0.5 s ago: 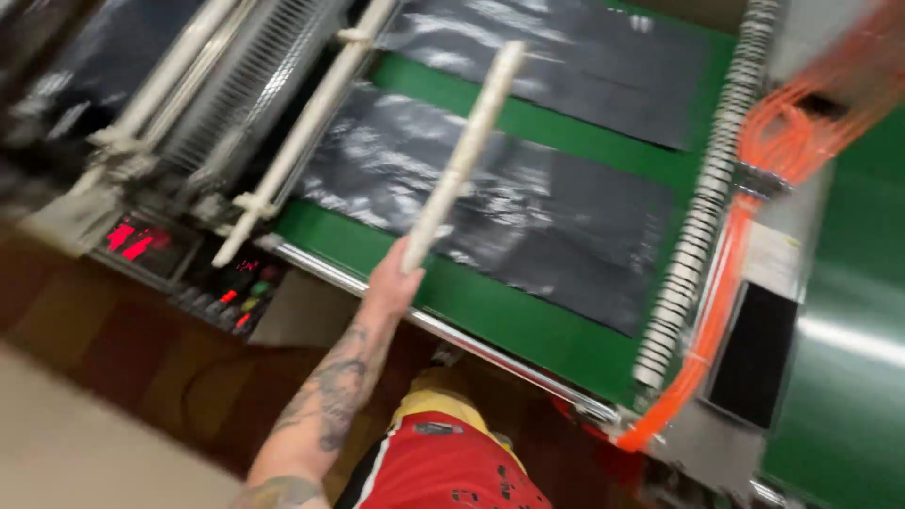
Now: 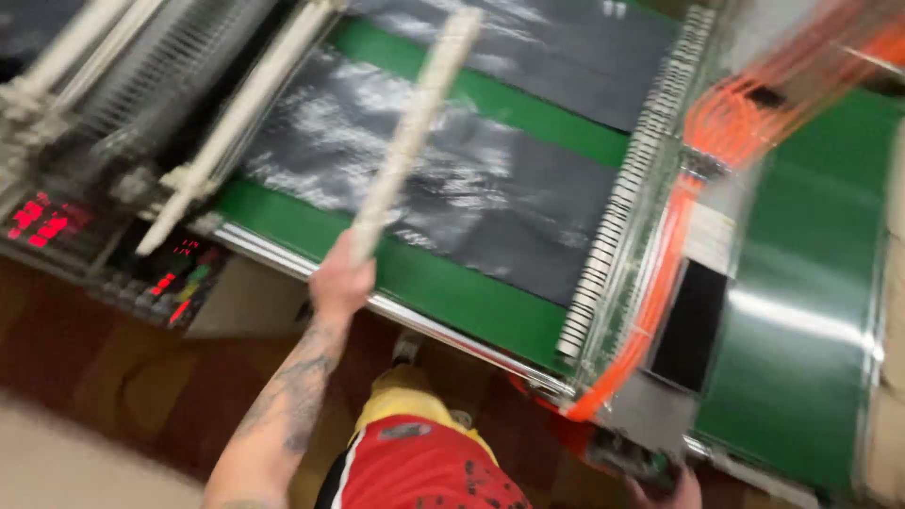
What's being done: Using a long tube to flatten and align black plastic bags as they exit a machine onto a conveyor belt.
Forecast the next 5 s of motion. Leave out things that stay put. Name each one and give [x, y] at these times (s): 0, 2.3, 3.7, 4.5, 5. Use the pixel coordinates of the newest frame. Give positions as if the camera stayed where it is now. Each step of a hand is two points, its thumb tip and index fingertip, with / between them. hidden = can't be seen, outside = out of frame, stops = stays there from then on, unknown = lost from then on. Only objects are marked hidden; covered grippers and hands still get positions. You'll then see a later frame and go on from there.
left hand: [370, 263]/[356, 230] outside outside outside outside
right hand: [631, 482]/[685, 463] outside outside outside outside

